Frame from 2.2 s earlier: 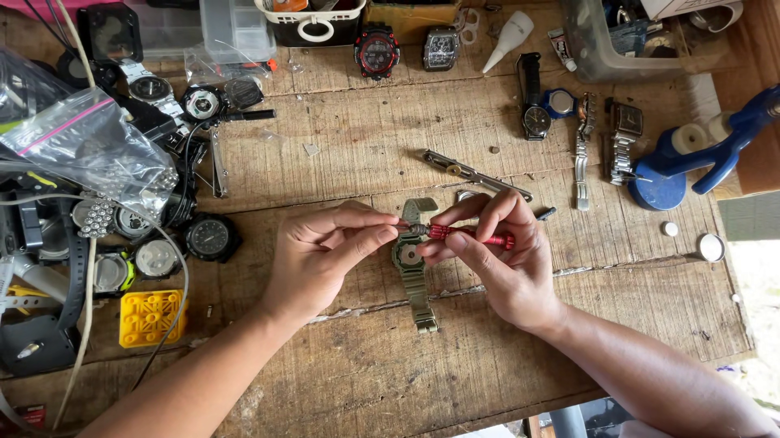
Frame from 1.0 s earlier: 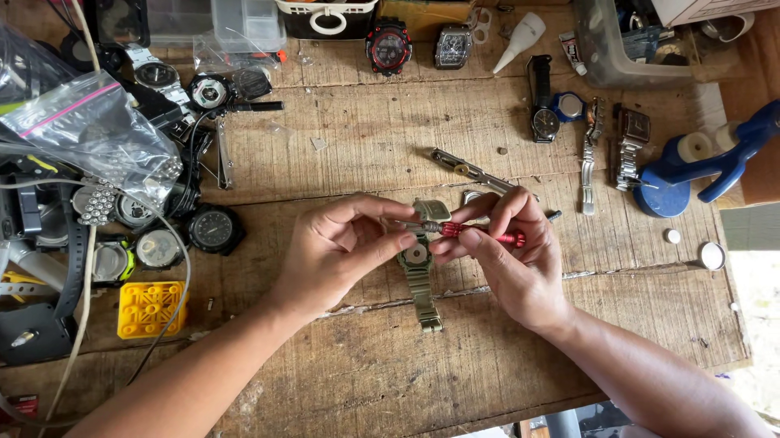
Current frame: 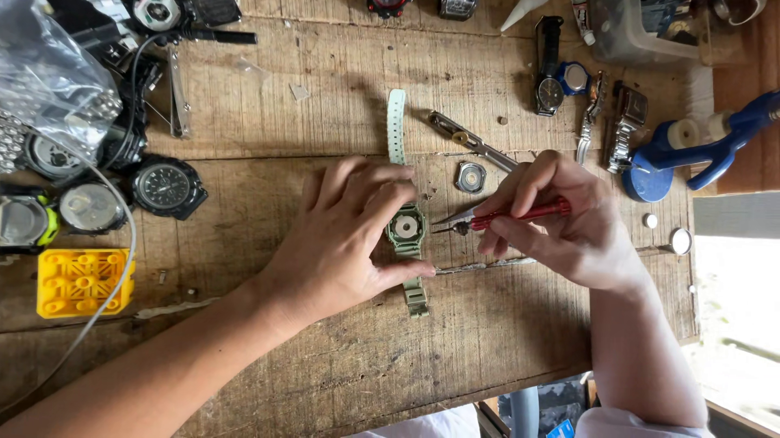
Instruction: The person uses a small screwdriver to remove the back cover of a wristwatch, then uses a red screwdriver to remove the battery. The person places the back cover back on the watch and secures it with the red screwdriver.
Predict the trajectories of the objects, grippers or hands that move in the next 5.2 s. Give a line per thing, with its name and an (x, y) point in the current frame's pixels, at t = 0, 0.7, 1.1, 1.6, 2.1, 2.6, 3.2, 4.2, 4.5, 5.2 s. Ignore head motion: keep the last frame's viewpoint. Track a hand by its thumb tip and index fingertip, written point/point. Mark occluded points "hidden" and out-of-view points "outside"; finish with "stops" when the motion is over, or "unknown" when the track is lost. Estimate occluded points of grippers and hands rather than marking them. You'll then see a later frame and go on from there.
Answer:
red precision screwdriver: (509, 217) (500, 211) (498, 206) (487, 212) (484, 213) (481, 215) (476, 224) (474, 224) (475, 224) (447, 230)
left hand: (434, 283)/(410, 194) (431, 280)/(409, 212) (429, 280)/(403, 220) (429, 279)/(403, 222) (429, 278)/(403, 220) (429, 278)/(404, 218) (428, 281)/(403, 226) (431, 280)/(397, 203) (431, 279)/(395, 206) (429, 281)/(393, 208)
right hand: (503, 225)/(518, 220) (491, 223)/(509, 203) (488, 205)/(503, 190) (469, 211)/(487, 196) (466, 211)/(483, 196) (463, 214)/(479, 198) (447, 230)/(472, 208) (462, 228)/(478, 210) (463, 228)/(480, 212) (440, 237)/(449, 219)

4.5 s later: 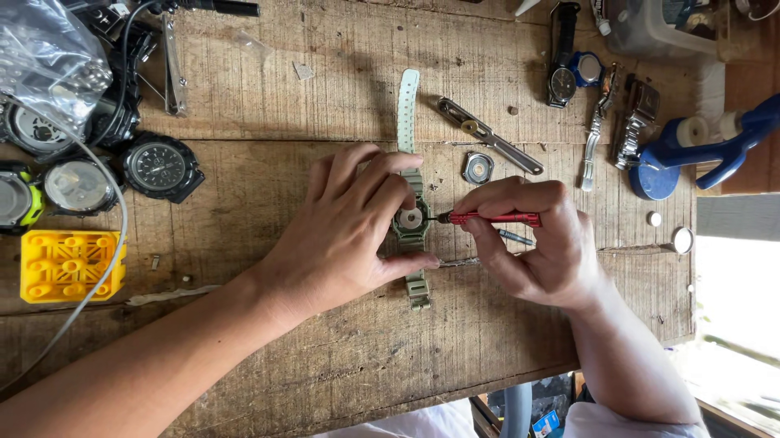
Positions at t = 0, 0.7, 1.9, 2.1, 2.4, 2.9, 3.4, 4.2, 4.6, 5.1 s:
red precision screwdriver: (487, 218) (450, 226) (349, 241) (353, 243) (347, 247) (339, 251) (343, 264) (529, 121) (540, 123) (502, 120)
left hand: (435, 272)/(402, 196) (433, 274)/(399, 198) (429, 266)/(397, 186) (426, 267)/(396, 191) (423, 267)/(400, 190) (424, 265)/(392, 195) (426, 267)/(392, 191) (438, 262)/(416, 173) (446, 278)/(415, 163) (442, 279)/(411, 147)
right hand: (474, 222)/(494, 205) (450, 230)/(461, 212) (428, 219)/(431, 227) (395, 237)/(449, 239) (400, 242)/(413, 204) (385, 227)/(434, 223) (402, 225)/(428, 223) (518, 127)/(525, 111) (529, 130)/(531, 120) (477, 189)/(483, 147)

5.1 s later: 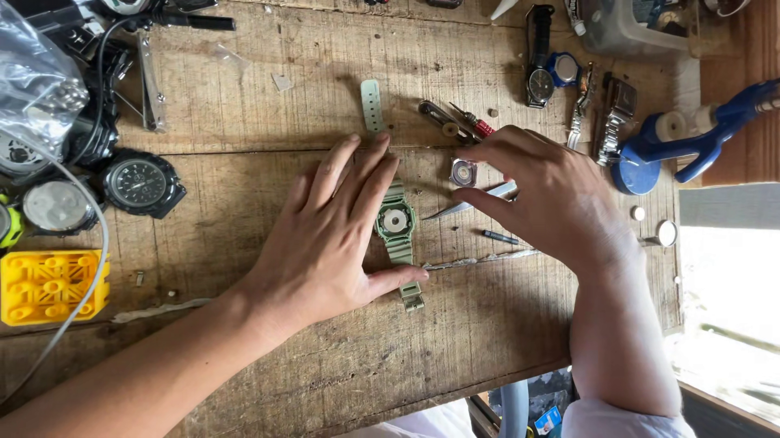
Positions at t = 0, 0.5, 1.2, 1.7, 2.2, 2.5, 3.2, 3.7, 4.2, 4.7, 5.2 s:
metal watch back cover: (463, 173) (473, 151) (433, 175) (427, 186) (414, 207) (395, 224) (394, 224) (392, 224) (401, 223) stops
left hand: (427, 283)/(389, 155) (427, 283)/(389, 156) (426, 284)/(387, 158) (425, 285)/(386, 159) (425, 288)/(384, 159) (425, 288)/(385, 159) (426, 286)/(384, 158) (422, 283)/(387, 155) (429, 272)/(390, 230) (417, 278)/(395, 224) (417, 284)/(393, 223)
right hand: (456, 193)/(461, 151) (471, 163)/(459, 135) (435, 202)/(436, 150) (435, 203)/(427, 172) (417, 219)/(416, 196) (401, 232)/(399, 221) (396, 224)/(396, 212) (395, 235)/(400, 227) (424, 236)/(403, 216) (477, 170)/(479, 159) (427, 192)/(433, 185)

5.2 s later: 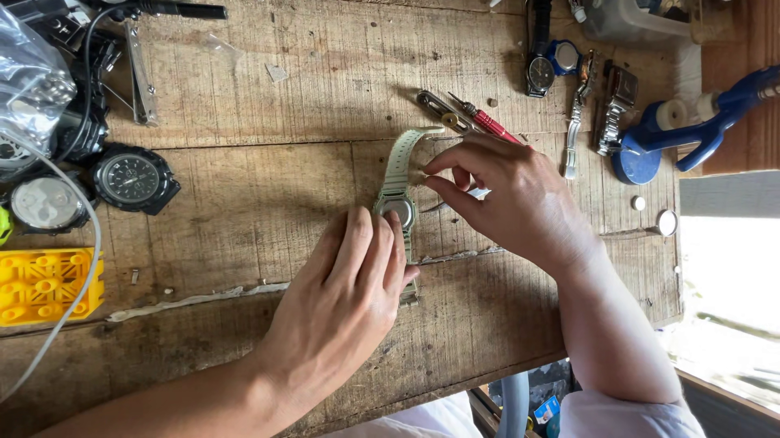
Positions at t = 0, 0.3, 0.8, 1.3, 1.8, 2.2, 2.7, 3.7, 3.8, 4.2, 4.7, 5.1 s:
red precision screwdriver: (490, 124) (490, 124) (490, 124) (490, 124) (490, 124) (490, 124) (490, 124) (508, 115) (527, 101) (482, 159) (452, 174) (450, 176)
left hand: (417, 275)/(392, 213) (412, 270)/(390, 212) (408, 270)/(388, 212) (407, 270)/(387, 212) (407, 271)/(386, 213) (405, 269)/(387, 212) (404, 271)/(388, 214) (395, 260)/(389, 237) stops
right hand: (426, 181)/(432, 174) (424, 179)/(430, 178) (409, 197)/(410, 194) (407, 194)/(406, 196) (407, 198)/(405, 197) (410, 201)/(407, 201) (417, 201)/(412, 196) (527, 129)/(532, 120) (546, 104)/(555, 92) (499, 150)/(497, 147) (462, 177)/(460, 164) (455, 180)/(456, 163)

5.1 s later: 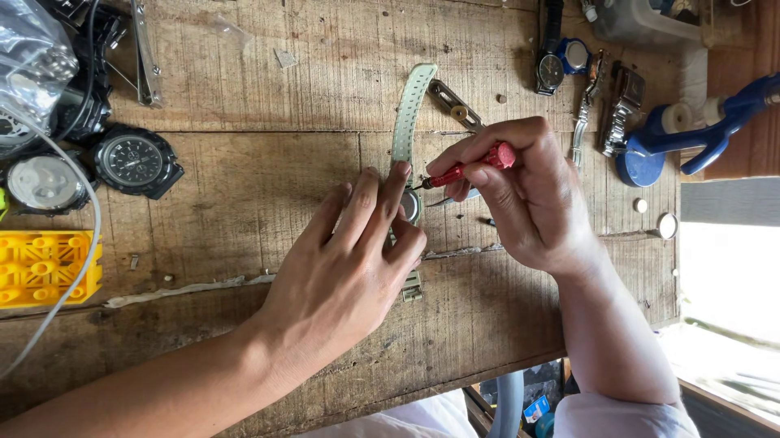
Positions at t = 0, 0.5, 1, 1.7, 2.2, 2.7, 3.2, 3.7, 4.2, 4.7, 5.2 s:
pale green wristwatch: (405, 206) (405, 207) (404, 206) (405, 206) (405, 205) (392, 182) stops
red precision screwdriver: (467, 169) (461, 185) (456, 190) (456, 186) (543, 121) (466, 176) (458, 182) (442, 200) (441, 202) (443, 205) (450, 219)
metal watch back cover: (407, 206) (407, 207) (406, 206) (407, 206) (407, 205) (394, 182) stops
left hand: (401, 251)/(401, 225) (397, 249)/(397, 225) (400, 251)/(401, 223) (399, 250)/(400, 220) (411, 251)/(399, 227) (411, 235)/(394, 192) (409, 229)/(389, 199) (408, 230)/(388, 198) (409, 232)/(387, 198) (409, 232)/(386, 200) (410, 233)/(388, 192)
right hand: (473, 172)/(473, 155) (438, 200)/(476, 174) (466, 195)/(443, 180) (461, 183)/(434, 162) (515, 129)/(503, 108) (427, 184)/(433, 173) (433, 197)/(437, 174) (410, 205)/(411, 187) (410, 204)/(414, 191) (412, 205)/(408, 196) (433, 195)/(417, 206)

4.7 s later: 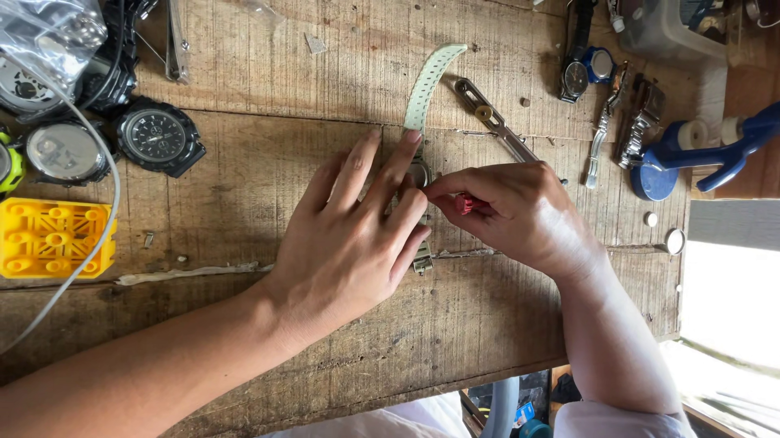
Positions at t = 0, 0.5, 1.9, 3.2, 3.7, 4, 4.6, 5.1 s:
pale green wristwatch: (414, 175) (417, 176) (416, 176) (417, 177) (420, 177) (419, 178) (430, 188) (428, 197)
red precision screwdriver: (468, 204) (473, 219) (481, 181) (478, 187) (484, 179) (550, 141) (526, 208) (543, 146)
metal watch back cover: (416, 175) (418, 176) (417, 176) (419, 177) (420, 177) (420, 178) (430, 188) (428, 197)
left hand: (429, 230)/(410, 196) (430, 231)/(413, 187) (428, 229)/(413, 189) (430, 230)/(413, 193) (431, 228)/(415, 193) (440, 234)/(413, 185) (421, 191)/(374, 163) (410, 248)/(418, 160)
right hand: (434, 203)/(432, 193) (456, 194)/(440, 204) (488, 186)/(473, 172) (477, 189)/(466, 175) (445, 192)/(473, 168) (531, 153)/(513, 152) (487, 243)/(499, 195) (496, 154)/(507, 146)

